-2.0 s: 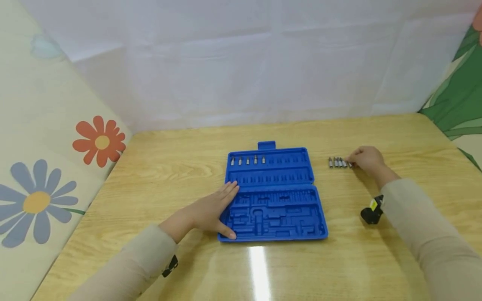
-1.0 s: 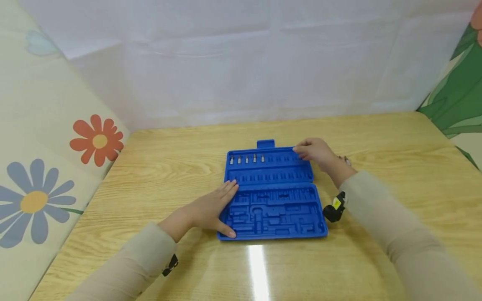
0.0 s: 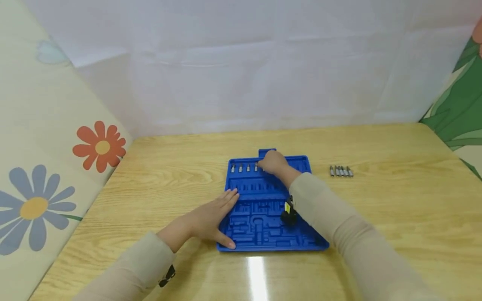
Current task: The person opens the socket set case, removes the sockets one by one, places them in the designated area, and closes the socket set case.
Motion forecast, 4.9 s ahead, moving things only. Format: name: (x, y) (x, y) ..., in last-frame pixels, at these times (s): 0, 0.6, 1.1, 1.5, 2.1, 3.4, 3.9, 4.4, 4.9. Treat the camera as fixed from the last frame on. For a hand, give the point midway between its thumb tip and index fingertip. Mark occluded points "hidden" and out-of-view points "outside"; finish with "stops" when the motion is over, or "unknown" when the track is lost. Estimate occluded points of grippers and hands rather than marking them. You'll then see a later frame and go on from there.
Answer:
small silver bit socket: (264, 168) (264, 168) (264, 167) (269, 161) (311, 161) (356, 172) stops
right hand: (247, 166) (250, 161) (247, 162) (252, 155) (293, 155) (336, 164) (335, 167) unknown

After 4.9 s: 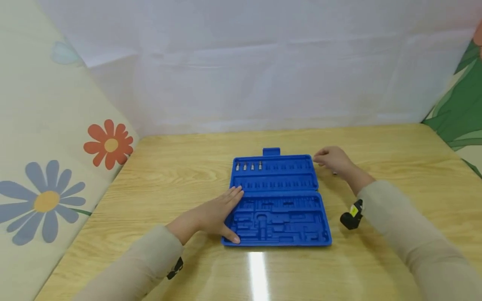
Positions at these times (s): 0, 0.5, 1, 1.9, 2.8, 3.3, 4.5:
small silver bit socket: (261, 166) (261, 166) (261, 166) (259, 167) (258, 167) (284, 165) (364, 172)
right hand: (297, 158) (265, 160) (248, 164) (244, 162) (241, 160) (266, 158) (343, 163)

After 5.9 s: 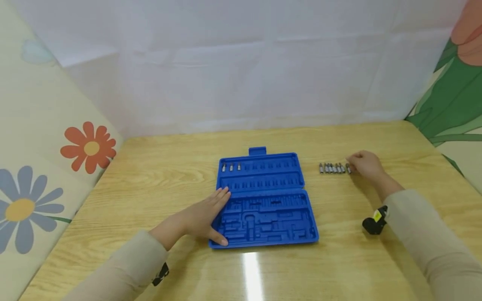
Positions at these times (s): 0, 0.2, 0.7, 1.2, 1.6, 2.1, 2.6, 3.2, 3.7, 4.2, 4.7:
small silver bit socket: (239, 167) (239, 167) (239, 167) (239, 167) (239, 167) (239, 168) (239, 167) (238, 163) (253, 167) (298, 166) (341, 161)
right hand: (330, 158) (319, 155) (270, 158) (234, 161) (225, 163) (220, 167) (226, 159) (223, 159) (236, 160) (280, 158) (322, 155)

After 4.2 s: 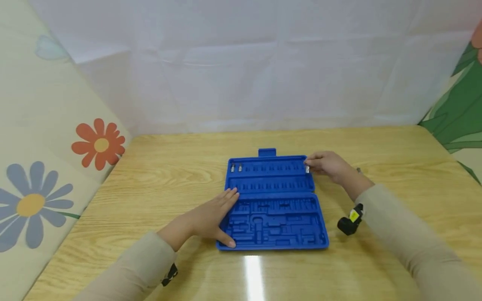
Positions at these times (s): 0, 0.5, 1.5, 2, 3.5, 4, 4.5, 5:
small silver bit socket: (307, 169) (353, 166) (366, 175) stops
right hand: (288, 161) (332, 158) (347, 169) (346, 168) (254, 160) (234, 160) (226, 166) (222, 163)

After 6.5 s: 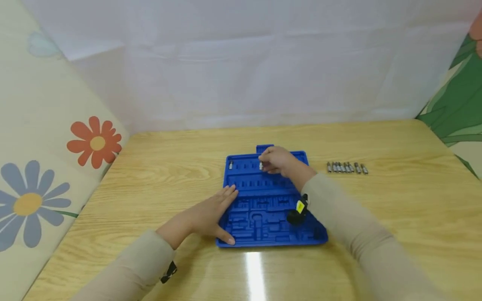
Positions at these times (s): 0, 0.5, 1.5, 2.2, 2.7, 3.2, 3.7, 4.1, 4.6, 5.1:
small silver bit socket: (261, 166) (310, 166) (372, 169) stops
right hand: (244, 158) (291, 159) (351, 161) (350, 165) unknown

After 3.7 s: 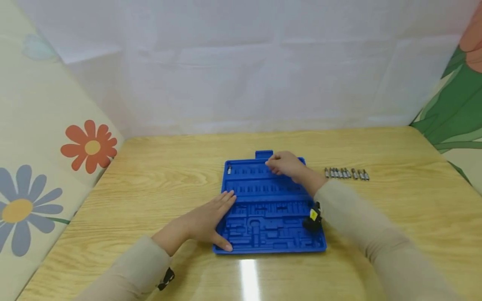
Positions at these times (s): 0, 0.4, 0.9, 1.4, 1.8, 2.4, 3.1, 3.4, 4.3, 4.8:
small silver bit socket: (229, 171) (229, 171) (228, 172) (228, 171) (228, 170) (227, 166) (293, 156) (343, 158) (372, 174) (370, 173)
right hand: (251, 163) (224, 162) (213, 168) (215, 163) (212, 164) (212, 158) (277, 148) (324, 150) (352, 167) (353, 168)

